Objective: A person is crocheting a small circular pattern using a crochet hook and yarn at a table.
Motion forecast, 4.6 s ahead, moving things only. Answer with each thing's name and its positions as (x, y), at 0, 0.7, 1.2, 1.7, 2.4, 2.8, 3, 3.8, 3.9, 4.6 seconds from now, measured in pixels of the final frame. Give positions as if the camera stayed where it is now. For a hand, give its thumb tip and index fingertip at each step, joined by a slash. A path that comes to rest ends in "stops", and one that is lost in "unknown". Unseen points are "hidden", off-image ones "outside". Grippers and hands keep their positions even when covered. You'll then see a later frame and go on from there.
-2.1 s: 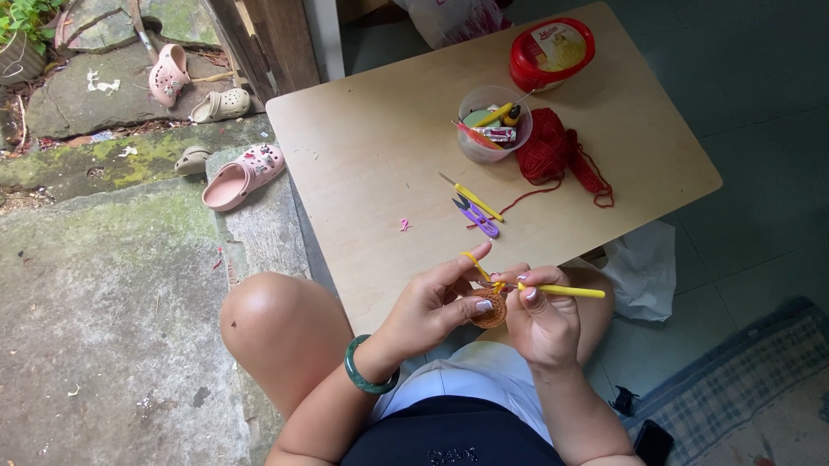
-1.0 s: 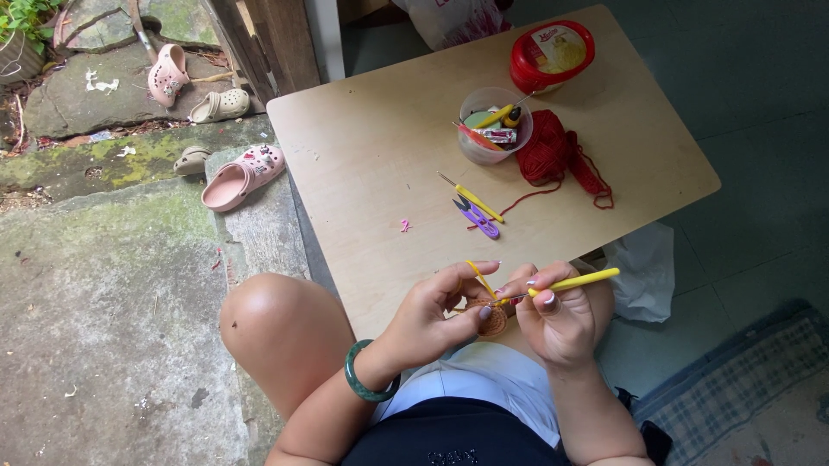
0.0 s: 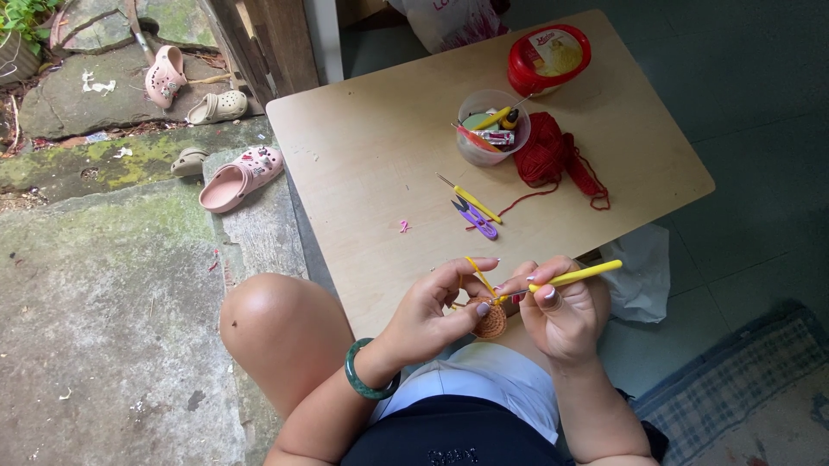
yellow crochet hook: (565, 278) (584, 290) (582, 288) (577, 283) (572, 280) (571, 277) (572, 273) (580, 256) (579, 256) (564, 266)
orange-brown crocheted circle: (490, 321) (484, 317) (484, 320) (486, 318) (487, 316) (485, 310) (490, 303) (508, 277) (505, 278) (498, 293)
yellow yarn strand: (481, 276) (483, 281) (482, 277) (481, 277) (480, 273) (478, 265) (478, 261) (475, 243) (470, 240) (485, 289)
left hand: (489, 311)/(495, 270) (487, 311)/(494, 287) (485, 310)/(494, 265) (487, 312)/(495, 263) (486, 312)/(490, 257) (482, 302)/(485, 249) (477, 293)/(484, 247) (454, 253)/(456, 236) (449, 250)/(453, 232) (482, 283)/(474, 243)
right hand: (547, 290)/(538, 285) (550, 305)/(539, 301) (549, 302)/(539, 298) (553, 297)/(543, 291) (552, 291)/(543, 285) (551, 286)/(544, 281) (555, 281)/(546, 276) (571, 259)/(561, 254) (570, 259)/(560, 253) (544, 264)/(538, 261)

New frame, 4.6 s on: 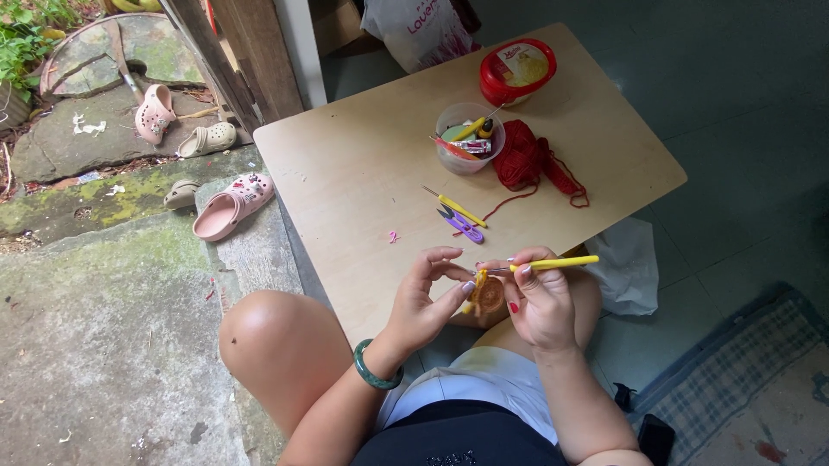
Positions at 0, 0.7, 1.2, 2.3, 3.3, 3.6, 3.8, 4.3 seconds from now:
yellow crochet hook: (547, 264) (547, 298) (548, 336) (532, 294) (536, 290) (538, 285) (543, 287) (540, 295)
orange-brown crocheted circle: (487, 295) (476, 288) (484, 299) (481, 303) (481, 310) stops
yellow yarn strand: (474, 293) (462, 286) (453, 273) (464, 266) (463, 269) (459, 270) stops
left hand: (470, 287)/(460, 249) (454, 281)/(448, 250) (449, 286)/(471, 273) (484, 302)/(466, 246) (485, 307)/(469, 245) (481, 308)/(466, 243) (481, 311)/(465, 245) (482, 312)/(460, 241)
right hand: (527, 264)/(522, 262) (516, 288)/(506, 289) (514, 325)/(507, 319) (517, 291)/(512, 285) (527, 291)/(521, 284) (527, 289)/(519, 280) (525, 295)/(519, 286) (520, 303)/(515, 298)

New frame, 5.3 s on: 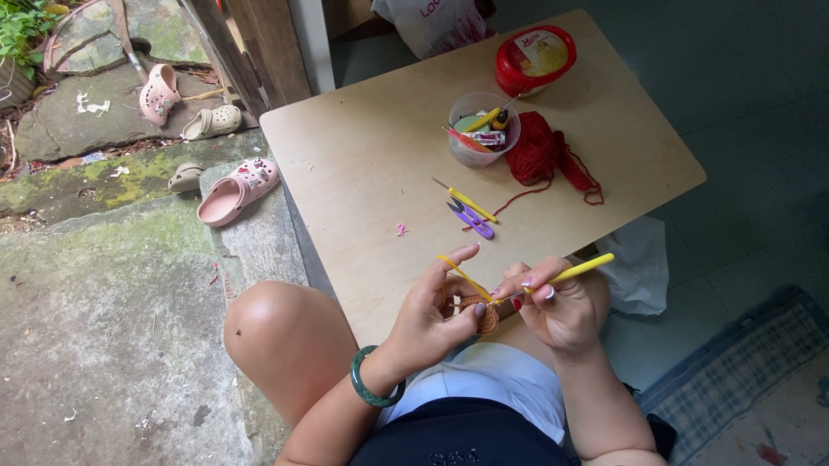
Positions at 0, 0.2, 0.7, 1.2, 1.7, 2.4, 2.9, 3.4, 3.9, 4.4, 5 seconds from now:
yellow crochet hook: (562, 276) (570, 272) (586, 306) (568, 361) (532, 402) (529, 403) (530, 404) (532, 406) (533, 407) (539, 408) (542, 409)
orange-brown crocheted circle: (483, 317) (481, 318) (476, 311) (472, 309) (486, 301) (497, 310) (485, 305) (496, 309) (499, 314) (500, 320) (491, 304)
yellow yarn strand: (462, 274) (463, 275) (457, 276) (449, 291) (451, 348) (454, 340) (448, 362) (454, 363) (457, 356) (451, 359) (462, 354)
left hand: (481, 310)/(474, 243) (481, 313)/(478, 249) (476, 307)/(472, 252) (476, 311)/(466, 271) (481, 324)/(478, 319) (484, 330)/(479, 318) (481, 330)/(478, 332) (486, 332)/(483, 334) (488, 331)/(491, 329) (487, 331)/(488, 335) (485, 326)/(493, 327)
right hand: (544, 291)/(533, 291) (546, 291)/(534, 292) (537, 315)/(523, 314) (518, 332)/(519, 335) (504, 355)/(507, 364) (503, 366)/(505, 366) (504, 363)/(507, 370) (509, 368)/(508, 372) (507, 361)/(509, 373) (505, 367)/(510, 371) (498, 372)/(516, 374)

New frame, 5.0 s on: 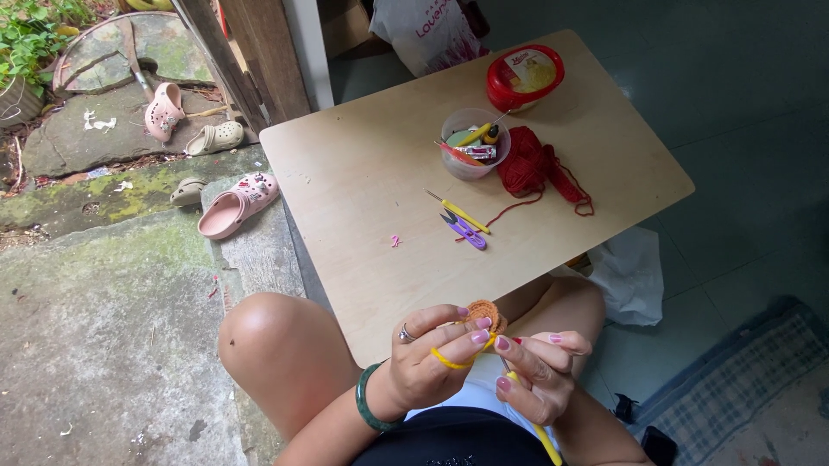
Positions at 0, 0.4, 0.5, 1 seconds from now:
yellow crochet hook: (534, 419) (534, 418) (532, 417) (533, 400)
yellow yarn strand: (453, 364) (461, 358) (461, 357) (454, 308)
left hand: (476, 337)/(483, 337) (487, 342)/(488, 333) (492, 342)/(489, 333) (492, 335)/(452, 275)
right hand: (490, 382)/(507, 385) (499, 382)/(508, 383) (501, 375)/(508, 380) (498, 358)/(510, 362)

